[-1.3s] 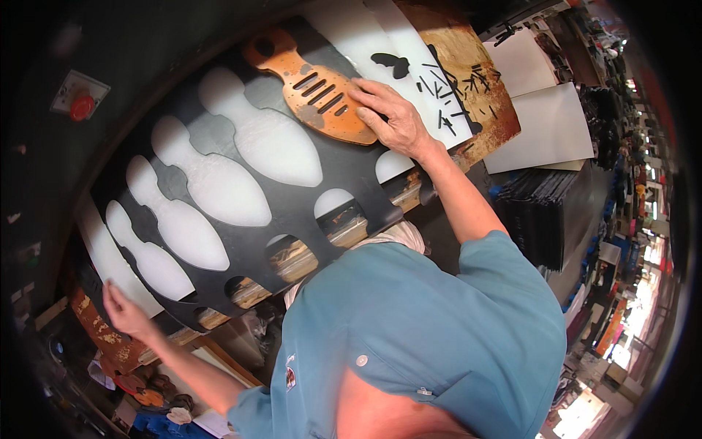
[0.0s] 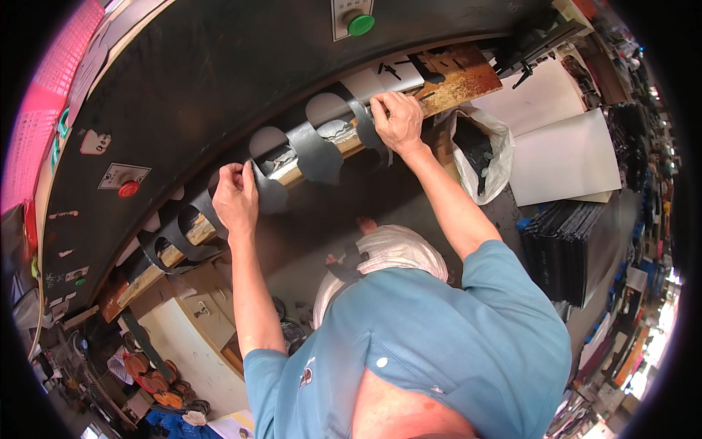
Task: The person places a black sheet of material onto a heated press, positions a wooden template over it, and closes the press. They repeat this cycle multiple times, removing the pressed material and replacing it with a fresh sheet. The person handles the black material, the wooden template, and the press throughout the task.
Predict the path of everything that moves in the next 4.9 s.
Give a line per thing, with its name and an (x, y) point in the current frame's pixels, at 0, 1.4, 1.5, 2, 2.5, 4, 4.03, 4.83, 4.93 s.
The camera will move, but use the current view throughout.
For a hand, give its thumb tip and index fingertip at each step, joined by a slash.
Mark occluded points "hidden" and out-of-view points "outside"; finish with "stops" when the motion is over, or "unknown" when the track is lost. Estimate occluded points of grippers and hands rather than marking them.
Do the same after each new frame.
orange wooden cutting die: hidden (272, 142) (281, 148) (295, 143) (310, 133) (300, 113) (306, 107) (325, 116) (322, 117)
large black sheet: (274, 170) (245, 214) stops
white cutting board on sliding wooden tray: (291, 148) (262, 202) stops
black slotted sole cutout: hidden hidden hidden (278, 169) (278, 169) (137, 270) (135, 270) (120, 283) (120, 283)
left hand: (248, 164)/(240, 169) (260, 166)/(253, 148) (261, 172)/(254, 153) (270, 164)/(260, 156) (251, 160)/(241, 145) (133, 264)/(129, 261) (127, 269)/(124, 268) (237, 143)/(211, 131) (235, 150)/(214, 138)
right hand: (375, 102)/(377, 104) (300, 184)/(284, 140) (303, 175)/(289, 134) (316, 156)/(304, 130) (304, 155)/(300, 125) (305, 146)/(309, 119) (319, 146)/(325, 115) (338, 153)/(347, 116) (336, 156)/(348, 118)

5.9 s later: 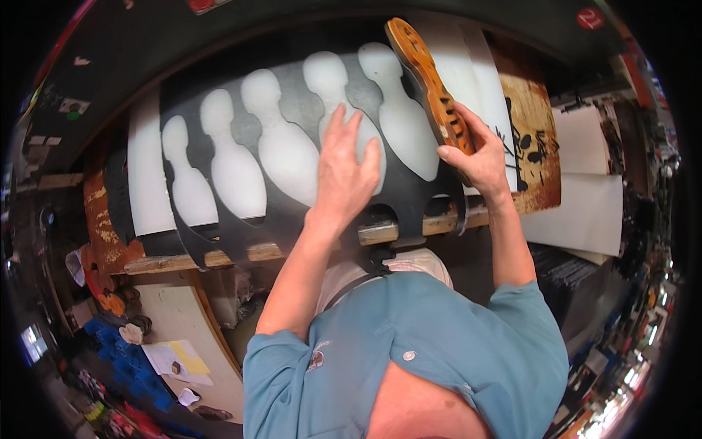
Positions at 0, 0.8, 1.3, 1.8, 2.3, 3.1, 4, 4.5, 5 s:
orange wooden cutting die: (432, 88) (453, 88) (386, 105) (377, 108) (390, 109) (390, 109) (254, 112) (232, 120) (244, 128)
large black sheet: (307, 148) (322, 130) (349, 138) (336, 153) (331, 145) (354, 130) (314, 144) (314, 144) (328, 150)
left hand: (367, 144)/(348, 114) (406, 172)/(399, 191) (376, 213)/(375, 211) (208, 168)/(204, 181) (189, 174)/(185, 182) (179, 156)/(172, 160) (217, 154)/(201, 139) (211, 153)/(203, 138) (294, 215)/(288, 225)
right hand: (439, 149)/(453, 105) (451, 157)/(464, 111) (407, 169)/(412, 122) (403, 169)/(404, 119) (428, 137)/(454, 111) (462, 146)/(470, 144) (307, 172)/(301, 119) (282, 170)/(270, 116) (302, 168)/(304, 115)

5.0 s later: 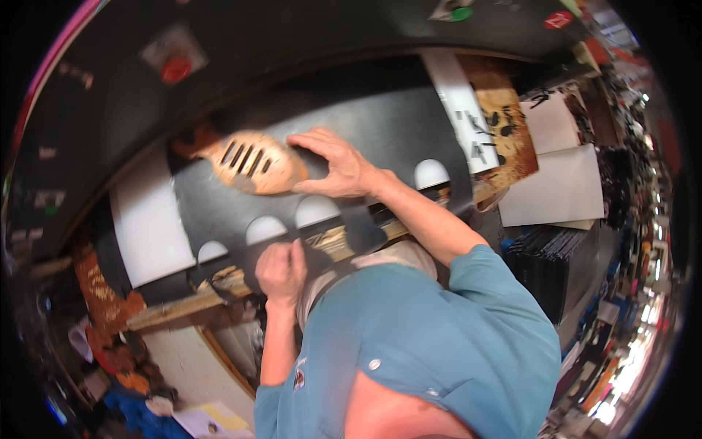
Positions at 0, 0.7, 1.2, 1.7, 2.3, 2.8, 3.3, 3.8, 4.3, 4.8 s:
orange wooden cutting die: (239, 157) hidden hidden (249, 157) (250, 210) (285, 265) (290, 256) (331, 213) (346, 207) (329, 207)
large black sheet: (318, 170) (339, 201) (309, 204) (273, 189) (337, 284) stops
white cutting board on sliding wooden tray: (296, 170) (307, 181) (258, 190) (225, 190) (265, 303) stops
black slotted sole cutout: hidden hidden hidden hidden hidden (260, 269) (222, 311) (146, 326) (117, 315) (128, 337)
left hand: (297, 240)/(293, 251) (282, 218)/(274, 233) (298, 208)/(288, 212) (303, 204)/(293, 211) (252, 262)/(230, 245) (294, 317)/(247, 295) (220, 355)/(222, 342) (150, 370)/(141, 363) (128, 347)/(117, 347) (229, 325)/(220, 311)
right hand: (299, 190)/(291, 139) (418, 171)/(424, 174) (414, 160)/(417, 164) (339, 129)/(335, 100) (307, 254)/(267, 215) (327, 333)/(296, 266) (326, 331)/(291, 269) (367, 308)/(345, 252) (394, 283)/(366, 252) (389, 281)/(362, 265)

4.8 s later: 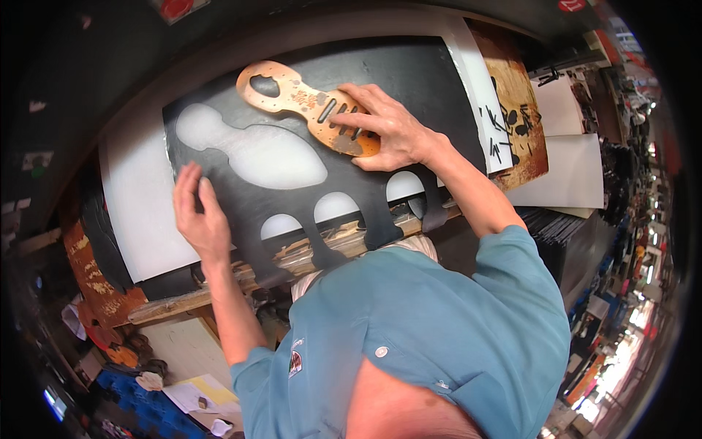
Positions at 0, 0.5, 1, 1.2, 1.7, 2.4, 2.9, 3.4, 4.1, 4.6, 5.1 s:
orange wooden cutting die: (313, 108) (303, 107) (308, 113) (308, 113) (308, 113) (308, 113) (269, 141) (306, 144) (339, 124) (321, 122) (325, 117)
large black sheet: (324, 148) (338, 162) (349, 177) (355, 187) (350, 186) (303, 178) (283, 173) (283, 173) (283, 173) (283, 173) (291, 179)
white cutting board on sliding wooden tray: (296, 154) (305, 149) (319, 156) (328, 165) (327, 169) (286, 174) (266, 175) (266, 175) (266, 175) (266, 175) (280, 176)
black slotted sole cutout: hidden hidden hidden hidden hidden hidden hidden (282, 156) (133, 218) (114, 239) (117, 250)
left hand: (203, 182)/(197, 167) (318, 234)/(318, 238) (303, 223)/(298, 228) (304, 217)/(298, 222) (303, 213)/(295, 217) (280, 231)/(273, 234) (229, 165)/(212, 151) (325, 200)/(299, 157) (131, 250)/(128, 248) (127, 224)/(118, 220) (305, 239)/(303, 239)
right hand: (360, 151)/(331, 117) (357, 155)/(363, 107) (511, 93)/(511, 93) (509, 126)/(509, 125) (440, 174)/(444, 176) (369, 176)/(373, 158) (295, 186)/(272, 143) (310, 185)/(302, 146) (346, 175)/(340, 127) (359, 162)/(333, 124) (359, 162)/(367, 114)

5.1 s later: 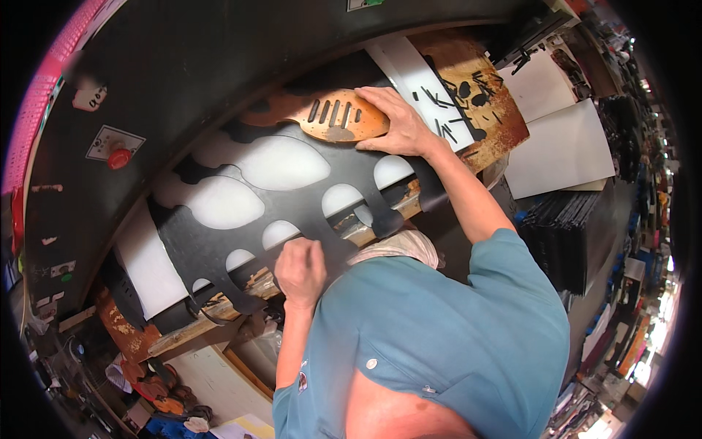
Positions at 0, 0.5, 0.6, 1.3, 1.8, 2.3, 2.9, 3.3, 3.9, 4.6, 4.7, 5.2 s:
orange wooden cutting die: (318, 113) hidden hidden hidden (319, 119) (304, 106) (365, 80) (364, 108) (450, 95) (414, 86) (415, 84) (421, 79)
large black sheet: (291, 181) (301, 210) (300, 211) (303, 210) (288, 193) (291, 178) stops
white cutting board on sliding wooden tray: (280, 181) (292, 199) (293, 199) (289, 196) (276, 186) (277, 181) stops
black slotted sole cutout: hidden hidden hidden hidden hidden hidden (351, 100) (356, 109) (283, 132) (244, 173) (235, 176) (113, 276)
left hand: (316, 243)/(312, 244) (297, 235)/(293, 239) (296, 231)/(290, 235) (301, 228)/(294, 235) (299, 232)/(291, 239) (268, 149)/(249, 132) (348, 162)/(315, 134) (368, 186)/(333, 148) (263, 173)/(273, 160) (244, 204)/(247, 192) (235, 209)/(236, 197) (121, 289)/(111, 295)
right hand: (362, 144)/(359, 88) (410, 97)/(412, 93) (416, 131)/(417, 130) (395, 175)/(396, 174) (352, 150)/(345, 96) (363, 132)/(330, 95) (403, 130)/(384, 95) (383, 156)/(373, 122) (488, 120)/(449, 84) (419, 132)/(436, 92) (417, 130)/(433, 92) (425, 120)/(439, 90)

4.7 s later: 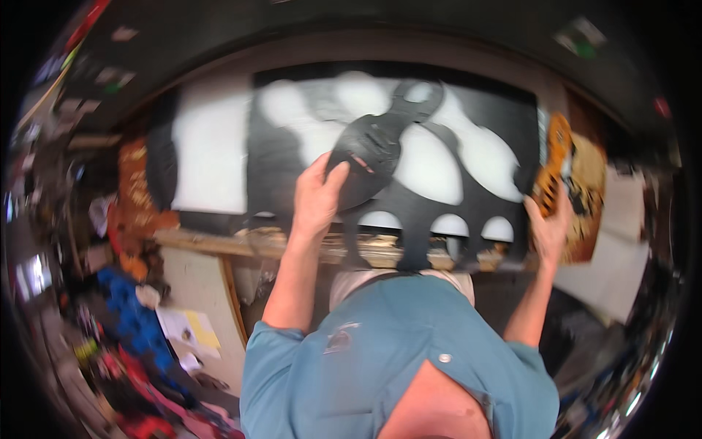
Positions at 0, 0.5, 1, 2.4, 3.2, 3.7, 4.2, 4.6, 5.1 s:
orange wooden cutting die: (554, 165) (557, 160) (553, 163) (564, 181) stops
large black sheet: (400, 165) (400, 165) (404, 160) (385, 169) (380, 175) (386, 173) (386, 163) (393, 179) (477, 286)
black slotted sole cutout: (378, 143) (160, 146) (164, 161) (164, 161) (164, 161) (164, 161) (164, 161) hidden hidden
small black oval scrap: (524, 178) (524, 178) (524, 178) (524, 178) (524, 178) (527, 163) hidden hidden hidden
left hand: (348, 165)/(352, 152) (160, 162)/(145, 163) (363, 126)/(349, 94) (302, 162)/(294, 138) (260, 187)/(240, 167) (231, 152)/(212, 139) (210, 149)/(200, 141) (232, 130)/(238, 131) (487, 226)/(480, 202)
right hand: (530, 200)/(560, 180) (538, 193)/(563, 178) (525, 193)/(559, 179) (533, 189)/(551, 162) (500, 201)/(519, 178) (536, 180)/(535, 178) (488, 184)/(519, 176) (499, 255)/(504, 248) (472, 366)/(479, 359)

